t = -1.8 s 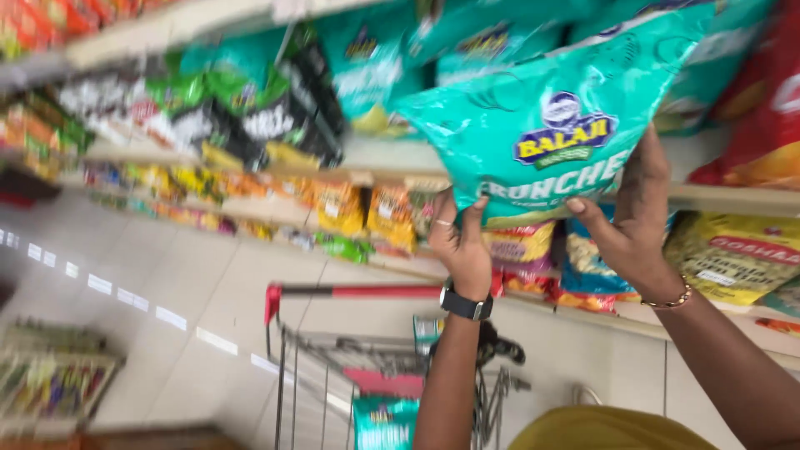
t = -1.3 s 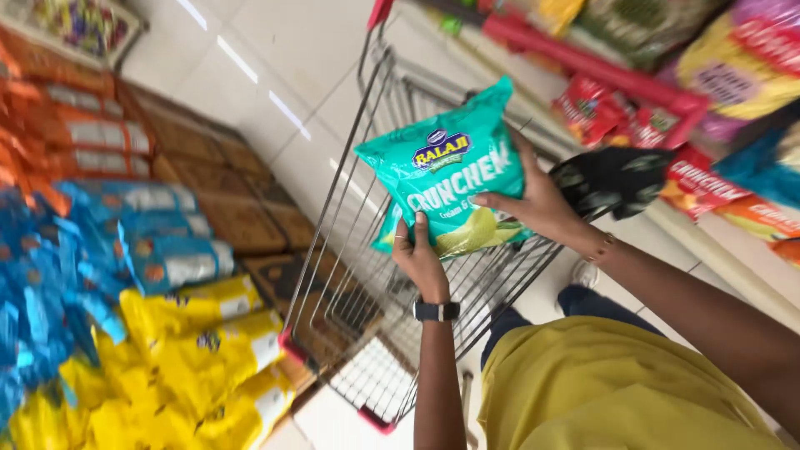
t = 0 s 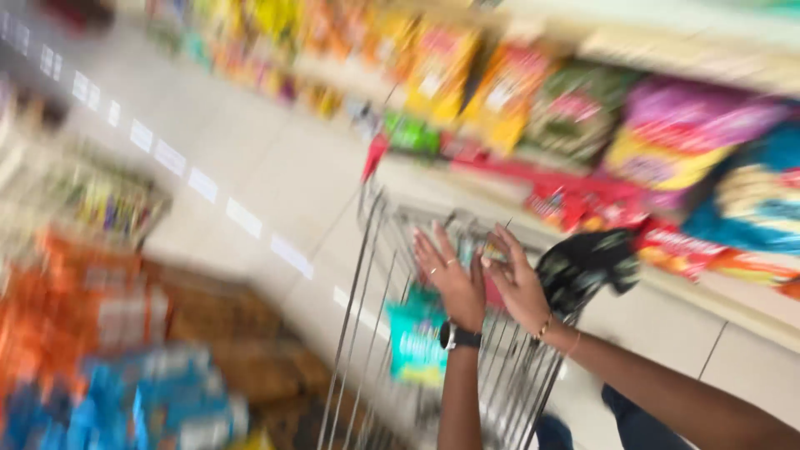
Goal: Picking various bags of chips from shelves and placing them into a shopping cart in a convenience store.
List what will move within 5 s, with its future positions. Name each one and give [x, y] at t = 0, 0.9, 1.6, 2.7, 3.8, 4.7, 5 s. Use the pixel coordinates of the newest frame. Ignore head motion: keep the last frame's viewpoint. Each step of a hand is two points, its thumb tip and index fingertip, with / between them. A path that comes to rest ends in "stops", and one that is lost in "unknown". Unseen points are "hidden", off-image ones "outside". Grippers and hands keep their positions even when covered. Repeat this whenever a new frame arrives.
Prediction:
teal Balaji Crunchem chips bag: hidden outside outside [436, 411] [496, 418] stops
left hand: [480, 251]/[435, 226] outside outside [423, 445]/[422, 435] [511, 250]/[506, 227] outside outside
right hand: [488, 264]/[502, 227] outside outside [464, 395]/[444, 364] [537, 265]/[528, 233] outside outside

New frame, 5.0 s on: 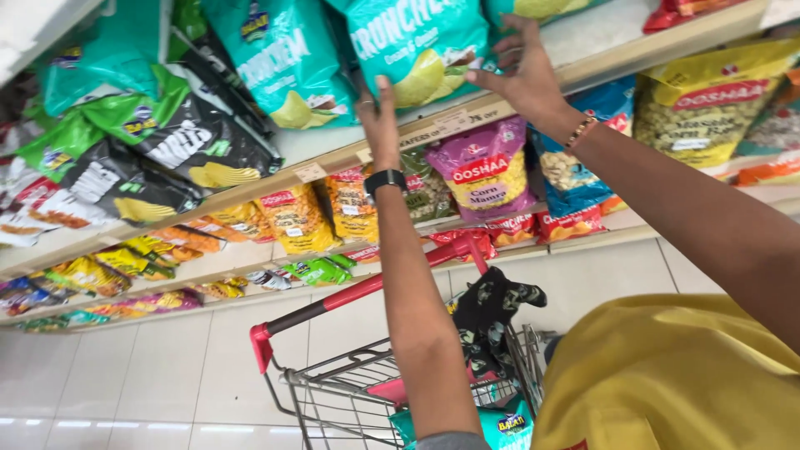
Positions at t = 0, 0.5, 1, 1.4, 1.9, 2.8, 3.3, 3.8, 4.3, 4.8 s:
teal Balaji Crunchem chips bag: [419, 40] [419, 19] [402, 117] [337, 391] outside outside stops
teal Balaji Crunchem chips bag: [544, 8] [544, 8] [544, 8] [544, 8] [544, 8] [544, 8] [544, 8] outside outside outside
left hand: [383, 84]/[361, 91] [376, 82]/[359, 80] [365, 188]/[354, 172] outside/[332, 432] outside [428, 354]/[417, 329] [489, 89]/[496, 56] [478, 63]/[487, 12] [468, 61]/[475, 15] [476, 82]/[449, 35]
right hand: [468, 82]/[498, 24] [461, 80]/[483, 41] [439, 191]/[457, 115] [394, 424]/[367, 362] outside/[437, 432] [449, 324]/[433, 308] [572, 26]/outside [554, 12]/outside [552, 22]/outside [532, 59]/outside

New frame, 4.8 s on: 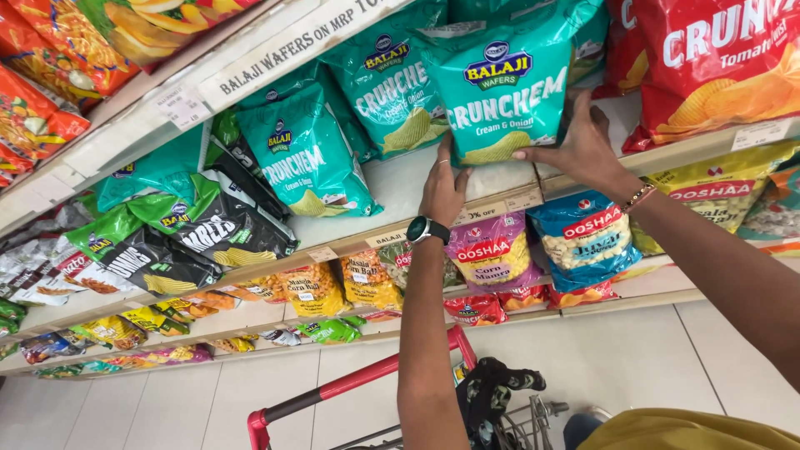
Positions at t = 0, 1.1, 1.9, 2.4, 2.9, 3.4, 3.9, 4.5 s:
teal Balaji Crunchem chips bag: [502, 94] [367, 424] outside outside outside outside outside hidden
left hand: [470, 168]/[446, 129] outside outside outside outside outside [407, 439]/[393, 414] [401, 224]/[394, 194]
right hand: [518, 156]/[562, 91] outside/[413, 385] outside outside outside outside [411, 422]/[381, 411] [417, 211]/[405, 185]

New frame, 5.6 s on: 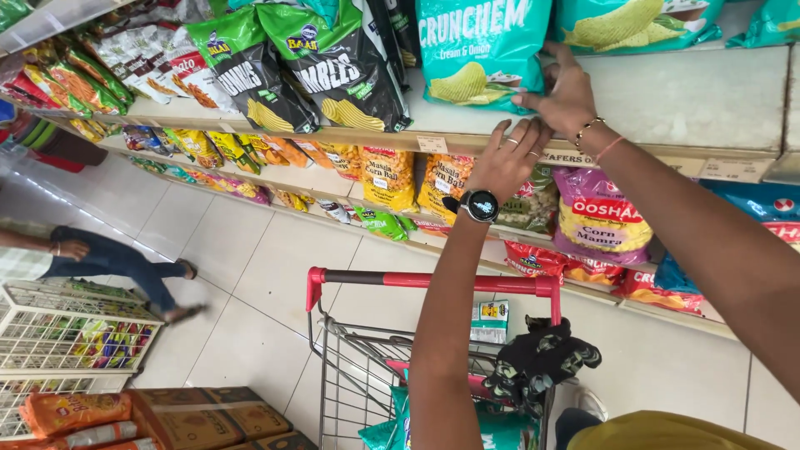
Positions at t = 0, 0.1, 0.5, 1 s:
teal Balaji Crunchem chips bag: [481, 37] [493, 39] [556, 33] [579, 38]
left hand: [533, 155]/[547, 122] [534, 152]/[546, 118] [552, 149]/[570, 121] [564, 118]/[480, 71]
right hand: [516, 98]/[543, 42] [529, 101]/[555, 44] [594, 110]/[613, 48] [617, 120]/[628, 65]

